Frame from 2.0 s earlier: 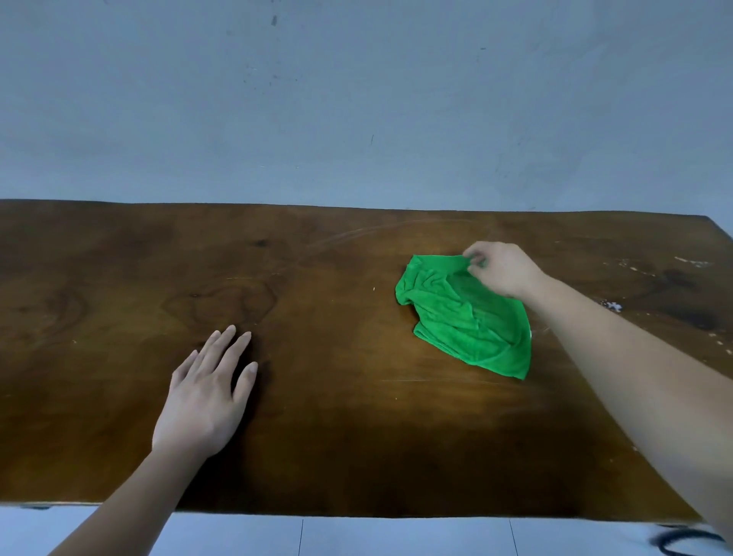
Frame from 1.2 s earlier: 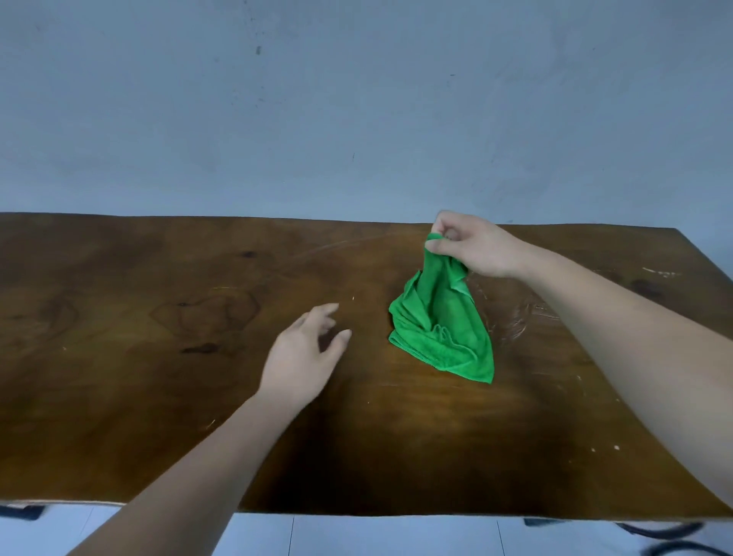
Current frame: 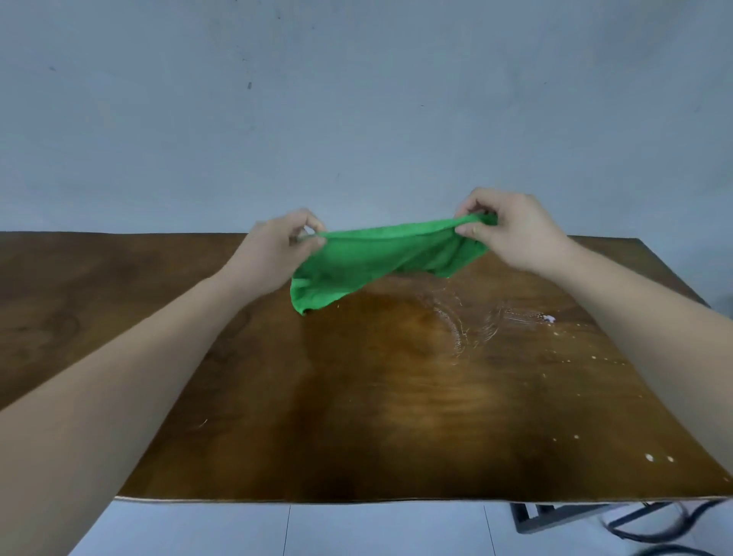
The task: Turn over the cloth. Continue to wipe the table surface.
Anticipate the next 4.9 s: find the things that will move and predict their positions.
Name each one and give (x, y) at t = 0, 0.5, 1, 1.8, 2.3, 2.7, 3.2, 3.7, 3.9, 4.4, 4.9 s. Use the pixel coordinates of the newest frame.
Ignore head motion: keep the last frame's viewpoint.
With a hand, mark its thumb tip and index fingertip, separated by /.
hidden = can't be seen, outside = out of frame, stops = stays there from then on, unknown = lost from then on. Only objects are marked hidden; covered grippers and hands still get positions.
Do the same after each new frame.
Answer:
green cleaning cloth: (384, 253) (368, 361) (375, 358) (407, 364) (417, 364) (412, 371) (417, 431) (491, 383) (371, 367) (416, 317) (453, 289)
left hand: (320, 240)/(319, 241) (307, 366)/(299, 379) (297, 310)/(282, 302) (406, 274)/(404, 266) (384, 291)/(381, 286) (288, 355)/(279, 332) stops
right hand: (460, 231)/(460, 227) (436, 413)/(445, 404) (252, 427)/(268, 400) (458, 375)/(460, 388) (439, 358)/(441, 337) (375, 356)/(393, 326) (387, 422)/(395, 377) (452, 350)/(482, 331) (329, 345)/(353, 318) (392, 306)/(395, 284) (417, 270)/(434, 256)

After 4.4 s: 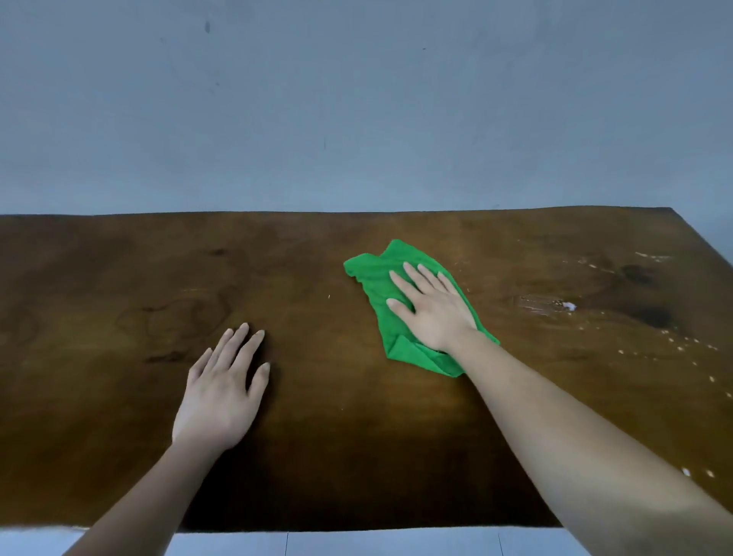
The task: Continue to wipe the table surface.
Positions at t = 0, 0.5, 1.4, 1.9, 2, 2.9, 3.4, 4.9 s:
green cleaning cloth: (417, 307) (459, 273) (382, 246) (466, 314) (436, 336) (556, 429) outside (704, 282)
left hand: (267, 357)/(258, 326) (266, 356)/(256, 324) (264, 355)/(245, 324) (262, 357)/(248, 325) (261, 357)/(248, 326) (430, 386)/(404, 349) (543, 388)/(500, 350) (534, 382)/(495, 347)
right hand: (390, 296)/(393, 269) (418, 252)/(438, 234) (359, 236)/(369, 217) (429, 295)/(453, 273) (397, 315)/(422, 288) (533, 428)/(516, 376) outside (683, 268)/(685, 248)

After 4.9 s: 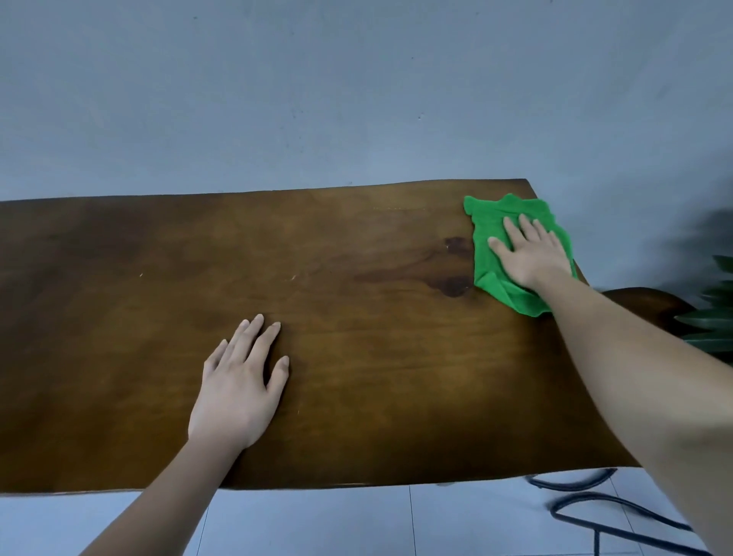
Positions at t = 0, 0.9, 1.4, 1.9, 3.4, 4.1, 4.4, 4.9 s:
green cleaning cloth: (518, 251) (364, 234) (516, 226) (331, 268) (509, 376) (514, 220) (510, 214) (553, 280)
left hand: (284, 352)/(273, 320) (285, 351)/(275, 319) (287, 350)/(275, 318) (285, 349)/(275, 317) (318, 348)/(308, 312) (471, 267)/(451, 245) stops
right hand: (491, 236)/(509, 218) (337, 228)/(343, 206) (490, 215)/(509, 200) (288, 264)/(292, 238) (479, 343)/(496, 305) (505, 200)/(510, 184) (505, 190)/(509, 176) (543, 265)/(553, 242)

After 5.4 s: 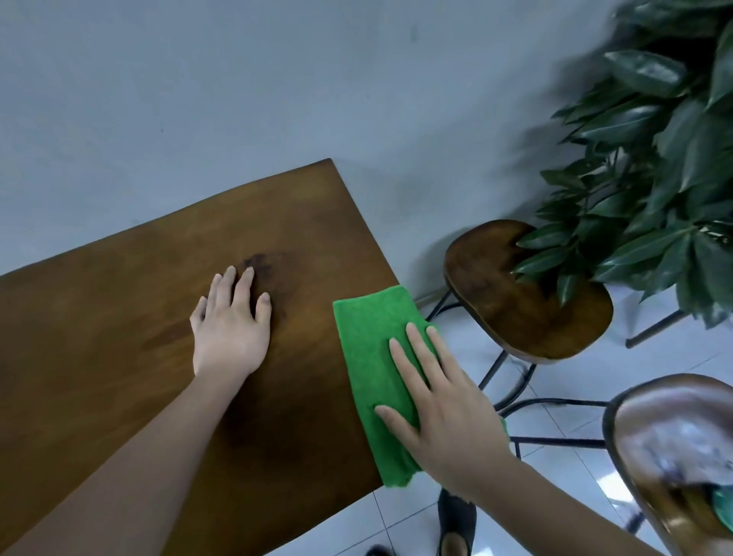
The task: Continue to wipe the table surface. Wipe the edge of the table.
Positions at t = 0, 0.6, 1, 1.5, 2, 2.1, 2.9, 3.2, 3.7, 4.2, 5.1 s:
green cleaning cloth: (403, 381) (377, 324) (330, 229) (367, 282) (355, 276) (343, 252) (395, 334) (432, 423) (413, 371) (438, 435) (449, 450)
left hand: (263, 289)/(246, 267) (264, 289)/(247, 265) (268, 286)/(246, 266) (266, 287)/(247, 267) (268, 286)/(249, 264) (269, 285)/(249, 263) (274, 289)/(251, 266) (279, 296)/(261, 269) (317, 357)/(311, 315) (351, 458)/(356, 396) (347, 453)/(360, 396)
right hand: (380, 407)/(398, 337) (354, 259)/(378, 229) (325, 181)/(343, 169) (357, 252)/(373, 225) (342, 218)/(358, 196) (333, 199)/(349, 181) (389, 304)/(401, 271) (427, 379)/(435, 339) (409, 328)/(408, 311) (456, 434)/(490, 406) (450, 443)/(455, 421)

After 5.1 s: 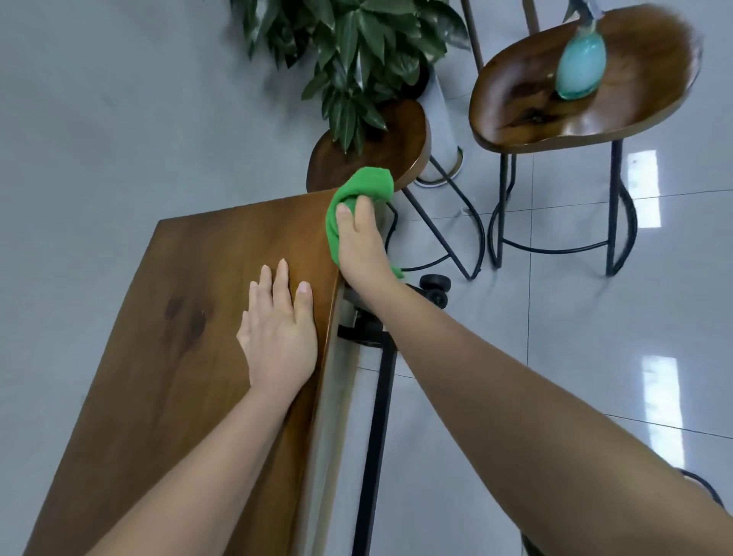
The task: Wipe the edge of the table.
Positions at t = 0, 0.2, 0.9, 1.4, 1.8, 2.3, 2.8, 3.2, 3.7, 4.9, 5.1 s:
green cleaning cloth: (359, 218) (349, 238) (327, 301) (324, 327) (305, 421) (306, 414) outside outside outside outside outside
left hand: (298, 282)/(280, 258) (291, 284)/(281, 260) (252, 399)/(245, 357) (252, 402)/(244, 357) (254, 400)/(245, 355) (240, 502)/(236, 440) outside outside outside outside outside
right hand: (344, 208)/(344, 203) (332, 250)/(330, 243) (309, 298)/(319, 250) (309, 335)/(327, 286) (288, 424)/(304, 372) (291, 420)/(310, 365) outside outside/(272, 542) outside/(289, 551) outside outside

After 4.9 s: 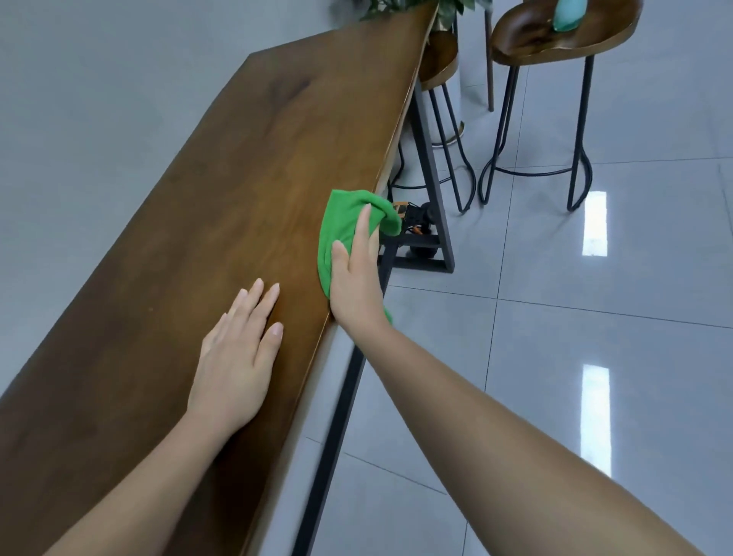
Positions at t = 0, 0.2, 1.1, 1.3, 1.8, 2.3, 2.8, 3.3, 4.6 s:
green cleaning cloth: (354, 244) (306, 365) (334, 299) (330, 301) (273, 484) (304, 381) outside outside outside
left hand: (275, 319)/(276, 284) (240, 408)/(247, 356) (178, 528)/(206, 448) (182, 520)/(207, 448) (189, 506)/(206, 448) (180, 530)/(200, 456) outside outside outside
right hand: (340, 239)/(369, 201) (290, 365)/(326, 318) (323, 285)/(357, 246) (318, 301)/(353, 263) (259, 440)/(307, 394) (289, 370)/(330, 324) outside outside outside

